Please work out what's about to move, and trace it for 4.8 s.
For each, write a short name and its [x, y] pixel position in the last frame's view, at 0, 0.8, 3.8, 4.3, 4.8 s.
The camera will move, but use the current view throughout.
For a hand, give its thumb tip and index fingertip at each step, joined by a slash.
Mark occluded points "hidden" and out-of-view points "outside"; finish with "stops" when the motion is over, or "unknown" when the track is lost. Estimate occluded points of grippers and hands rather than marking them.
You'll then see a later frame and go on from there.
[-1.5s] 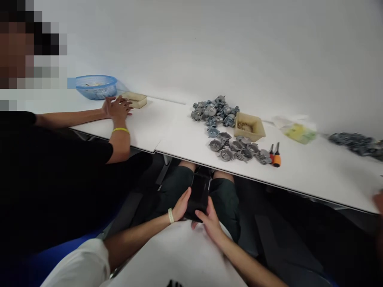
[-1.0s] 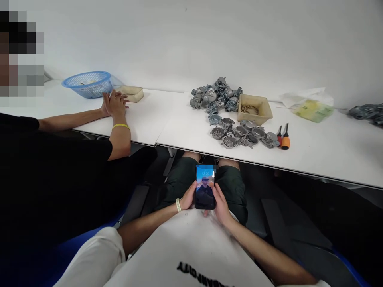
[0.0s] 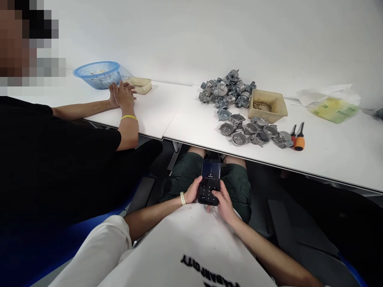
left hand: [201, 175]/[212, 186] [201, 174]/[210, 183] [200, 173]/[204, 181] [199, 172]/[208, 179] unknown

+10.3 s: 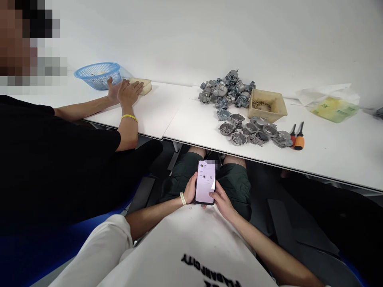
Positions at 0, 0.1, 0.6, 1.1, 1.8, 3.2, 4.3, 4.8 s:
right hand: [209, 192]/[207, 180] [209, 192]/[207, 180] [208, 192]/[207, 179] [209, 191]/[208, 178] [209, 191]/[208, 179] [209, 191]/[208, 178] [202, 200]/[205, 180] [202, 202]/[205, 178]

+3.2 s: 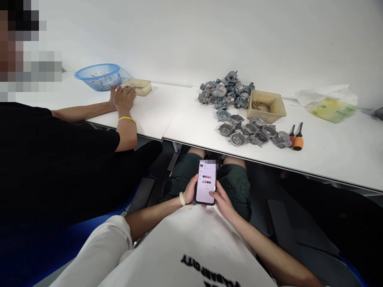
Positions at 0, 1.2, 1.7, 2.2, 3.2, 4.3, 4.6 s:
left hand: [198, 173]/[212, 180] [193, 172]/[204, 180] [190, 172]/[202, 177] [189, 172]/[202, 176] [191, 172]/[205, 176] [191, 171]/[207, 177] [194, 172]/[207, 178]
right hand: [209, 192]/[208, 179] [201, 201]/[205, 181] [202, 203]/[205, 179] [203, 202]/[205, 178] [203, 202]/[204, 179] [203, 201]/[204, 178] [204, 194]/[206, 180]

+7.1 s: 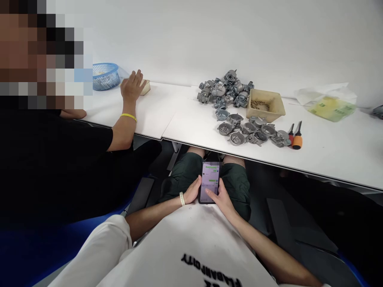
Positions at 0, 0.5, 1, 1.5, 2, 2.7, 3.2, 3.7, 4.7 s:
right hand: [206, 188]/[210, 179] [208, 187]/[210, 180] [209, 187]/[210, 180] [201, 200]/[204, 176] [209, 186]/[206, 178] [209, 186]/[205, 178] [212, 183]/[205, 180] [212, 181]/[201, 181] [212, 181]/[201, 182]

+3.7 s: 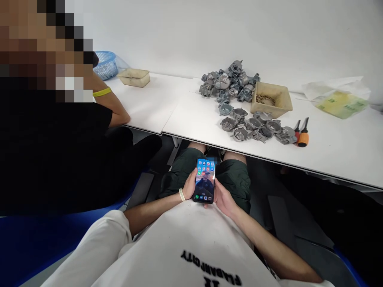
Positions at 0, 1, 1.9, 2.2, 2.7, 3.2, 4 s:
right hand: [213, 178]/[202, 177] [213, 178]/[201, 178] [205, 186]/[202, 182] [205, 186]/[201, 181] [209, 180]/[201, 182] [206, 188]/[203, 183] [206, 187]/[204, 185]

